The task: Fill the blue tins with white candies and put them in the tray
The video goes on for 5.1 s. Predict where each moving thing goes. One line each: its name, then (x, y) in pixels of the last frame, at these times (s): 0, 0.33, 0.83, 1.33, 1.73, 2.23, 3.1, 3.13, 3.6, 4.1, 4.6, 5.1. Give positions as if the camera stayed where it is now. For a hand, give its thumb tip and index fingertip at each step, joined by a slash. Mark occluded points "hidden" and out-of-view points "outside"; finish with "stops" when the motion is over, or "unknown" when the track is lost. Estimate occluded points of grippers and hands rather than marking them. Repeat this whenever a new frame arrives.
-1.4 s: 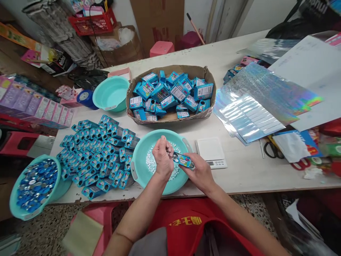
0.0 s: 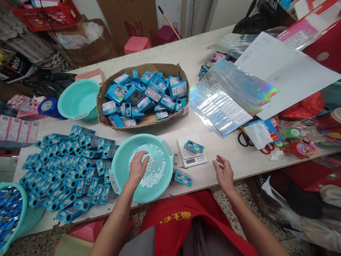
blue candy tin: (194, 147) (194, 147) (194, 145) (172, 167) (161, 170) (161, 170) (113, 181) (103, 184) (76, 202) (46, 221) stops
blue candy tin: (183, 178) (183, 178) (183, 178) (183, 178) hidden hidden hidden hidden (184, 181) (197, 153) (195, 145) (195, 145)
left hand: (147, 156)/(148, 154) (167, 145)/(168, 141) (194, 151)/(193, 144) (150, 169)/(148, 163) (150, 186)/(150, 183) (142, 184)/(145, 186) (105, 193)/(99, 184) (90, 200)/(82, 193) unknown
right hand: (215, 161)/(217, 156) (216, 169)/(217, 166) (202, 181)/(198, 170) (168, 174)/(174, 165) (159, 177)/(165, 167) (159, 177)/(164, 168) (144, 187)/(147, 168) (150, 184)/(153, 165) (182, 188)/(187, 172) (195, 158)/(201, 151) (215, 153)/(222, 146) (197, 150)/(205, 139)

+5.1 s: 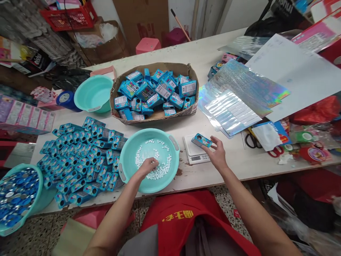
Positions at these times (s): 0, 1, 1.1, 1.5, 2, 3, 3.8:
blue candy tin: (202, 142) (179, 160) (171, 163) (168, 163) (202, 146) (201, 141) (201, 141)
left hand: (160, 162)/(158, 165) (149, 144)/(149, 155) (150, 144)/(151, 155) (147, 143)/(153, 152) (160, 163)/(159, 157) (162, 164)/(162, 159) (157, 162)/(157, 166)
right hand: (203, 146)/(212, 137) (178, 164)/(180, 155) (169, 168)/(171, 160) (165, 167)/(167, 160) (199, 148)/(204, 143) (218, 155)/(221, 153) (207, 149)/(214, 142)

